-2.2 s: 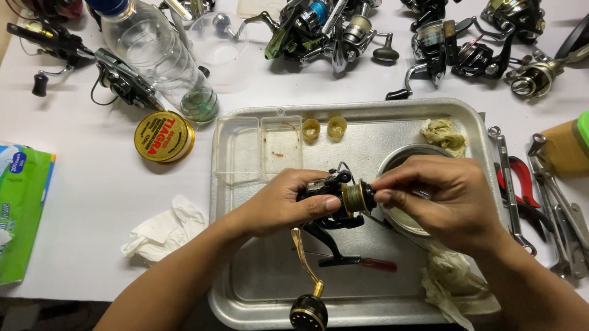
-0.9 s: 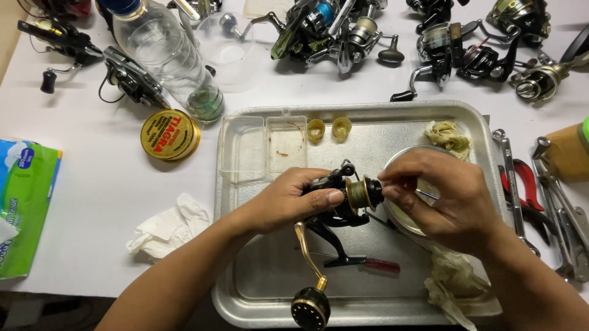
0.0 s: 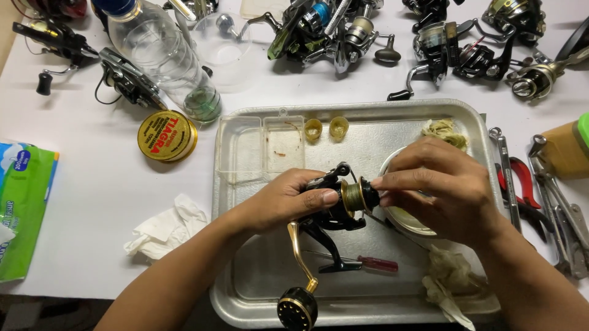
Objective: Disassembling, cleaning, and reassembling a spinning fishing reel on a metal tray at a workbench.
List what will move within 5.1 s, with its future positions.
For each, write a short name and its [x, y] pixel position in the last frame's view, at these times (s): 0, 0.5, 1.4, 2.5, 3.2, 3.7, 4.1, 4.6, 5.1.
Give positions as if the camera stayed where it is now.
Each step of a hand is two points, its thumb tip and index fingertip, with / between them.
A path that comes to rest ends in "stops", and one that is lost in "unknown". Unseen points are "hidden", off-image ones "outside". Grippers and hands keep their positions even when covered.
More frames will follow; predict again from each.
black and gold spinning reel: [333, 204] [333, 202] [346, 198] [362, 203] [335, 211] [308, 236] [345, 229] stops
white paper tissue: [166, 230] [166, 230] [166, 230] [166, 230] [166, 230] [166, 230] [179, 241] [319, 173] [355, 190]
round steel bowl: [418, 193] [418, 193] [418, 193] [426, 192] [414, 165] stops
left hand: [337, 195]/[325, 210] [336, 193]/[328, 209] [333, 191]/[331, 203] [343, 205]/[351, 195] [350, 218]/[323, 202] [330, 232]/[317, 196] [168, 253]/[163, 223] [294, 195]/[318, 172] [355, 194]/[369, 182]
right hand: [380, 196]/[375, 183] [381, 193]/[375, 184] [377, 195]/[379, 179] [413, 152]/[416, 140] [430, 109]/[433, 93] unknown

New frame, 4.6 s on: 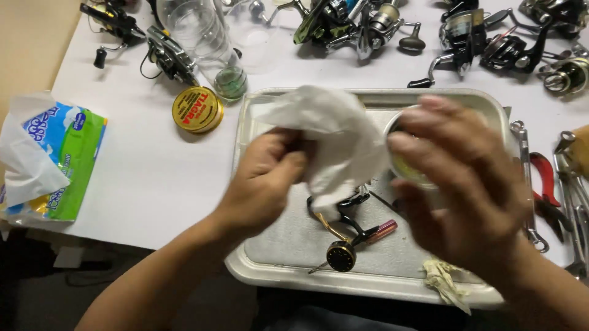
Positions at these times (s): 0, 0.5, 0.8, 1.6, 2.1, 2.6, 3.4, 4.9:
black and gold spinning reel: [342, 208] [342, 208] [342, 208] [342, 208] [342, 208] [342, 208] [342, 208] [353, 184]
white paper tissue: [333, 138] [366, 156] [380, 199] [416, 186] [421, 164] [357, 229] hidden [398, 153]
left hand: [308, 155]/[332, 136] [366, 161]/[380, 152] [380, 181]/[376, 188] [390, 217]/[406, 212] [321, 209]/[331, 187] [362, 284]/[358, 237] [363, 244]/[389, 232] [388, 194]/[360, 150]
right hand: [396, 188]/[403, 140] [393, 193]/[387, 148] [376, 177]/[380, 160] [415, 210]/[401, 179] [429, 200]/[419, 201] [366, 227]/[357, 222] [343, 237]/[322, 233] [411, 148]/[381, 136]

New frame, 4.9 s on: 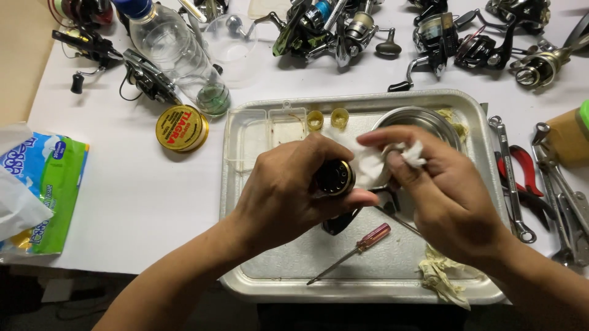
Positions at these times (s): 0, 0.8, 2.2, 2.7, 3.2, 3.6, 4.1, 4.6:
black and gold spinning reel: [339, 195] [333, 186] [356, 192] [344, 227] [343, 247] [350, 165] [360, 177] [352, 214]
white paper tissue: [379, 162] hidden [362, 136] [344, 146] [371, 191] [377, 156] hidden hidden
left hand: [372, 204]/[342, 162] [375, 172]/[348, 150] [357, 183]/[362, 138] [361, 175]/[371, 159] [360, 190]/[374, 134] [353, 161]/[345, 133] [398, 157]/[361, 142] [387, 144]/[362, 143]
right hand: [391, 156]/[362, 146] [348, 181]/[366, 202] [361, 150]/[355, 147] [348, 159]/[346, 145] [372, 140]/[375, 157] [366, 156]/[349, 141] [365, 157]/[357, 169] [360, 180]/[363, 190]

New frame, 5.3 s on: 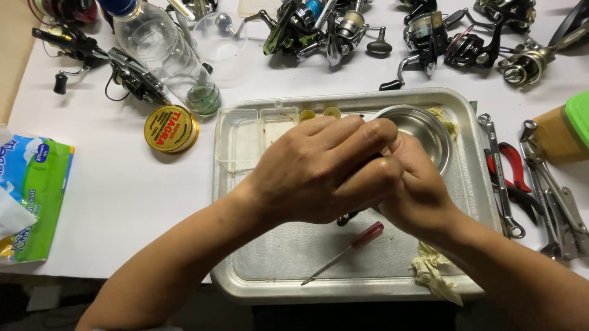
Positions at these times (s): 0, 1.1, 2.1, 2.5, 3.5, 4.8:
black and gold spinning reel: [348, 215] [363, 167] [357, 172] [352, 184] [342, 166] [335, 169]
white paper tissue: hidden [407, 99] [373, 132] [378, 147] [332, 211] [356, 170]
left hand: [390, 169]/[384, 165] [341, 113]/[330, 110] [359, 158]/[343, 153] [353, 155]/[337, 167] [329, 130]/[336, 111] [311, 139]/[319, 135]
right hand: [360, 156]/[366, 170] [405, 131]/[392, 90] [363, 125]/[357, 135] [374, 149]/[376, 155] [341, 222]/[330, 204] [363, 166]/[371, 150]

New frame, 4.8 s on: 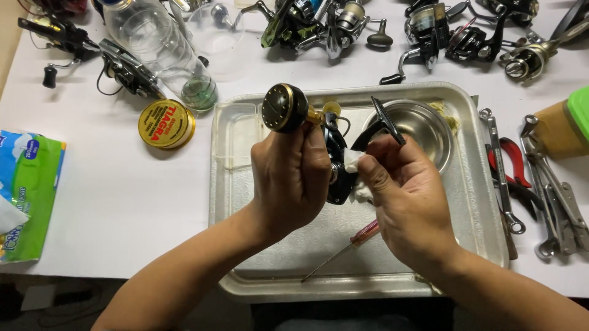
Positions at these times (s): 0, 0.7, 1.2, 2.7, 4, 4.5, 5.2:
black and gold spinning reel: [337, 167] [335, 167] [323, 165] [330, 176] [315, 163] [316, 158] [319, 160]
white paper tissue: [357, 167] [352, 142] [339, 140] [376, 154] [314, 152] [316, 152] [343, 149]
left hand: [312, 137]/[320, 132] [309, 131]/[320, 134] [292, 133]/[301, 142] [308, 128]/[312, 150] [295, 127]/[306, 128] [298, 129]/[304, 133] [297, 139]/[305, 142]
right hand: [365, 163]/[372, 147] [360, 137]/[370, 100] [347, 157]/[391, 116] [390, 151]/[381, 155] [321, 160]/[321, 151] [323, 162]/[323, 161] [342, 166]/[351, 158]

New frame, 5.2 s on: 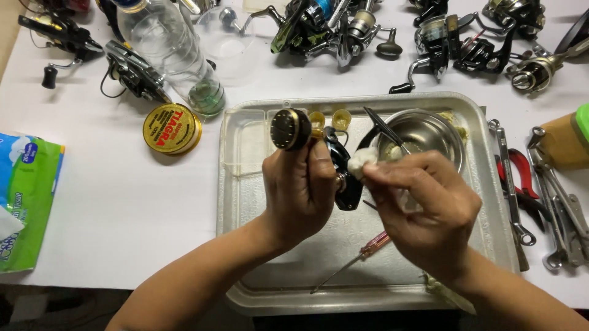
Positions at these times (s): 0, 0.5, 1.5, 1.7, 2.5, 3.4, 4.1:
black and gold spinning reel: [341, 173] [355, 156] [363, 133] [351, 143] [335, 218] [276, 174] [275, 149]
white paper tissue: [364, 162] [396, 141] [358, 179] [364, 177] [406, 203] [446, 252] [414, 224]
crumpled stained yellowish tissue: [446, 294] [446, 294] [446, 294] [446, 294] hidden [448, 272] [408, 235]
left hand: [318, 151]/[325, 153] [315, 155]/[322, 167] [352, 151]/[336, 159] [357, 155]/[341, 163] [358, 230]/[345, 201] [254, 193]/[241, 204] [250, 114]/[236, 137]
right hand: [363, 179]/[373, 171] [385, 149]/[377, 138] [354, 165]/[351, 151] [360, 166]/[358, 160] [394, 213]/[410, 193] [446, 274]/[441, 250] [430, 235]/[415, 230]

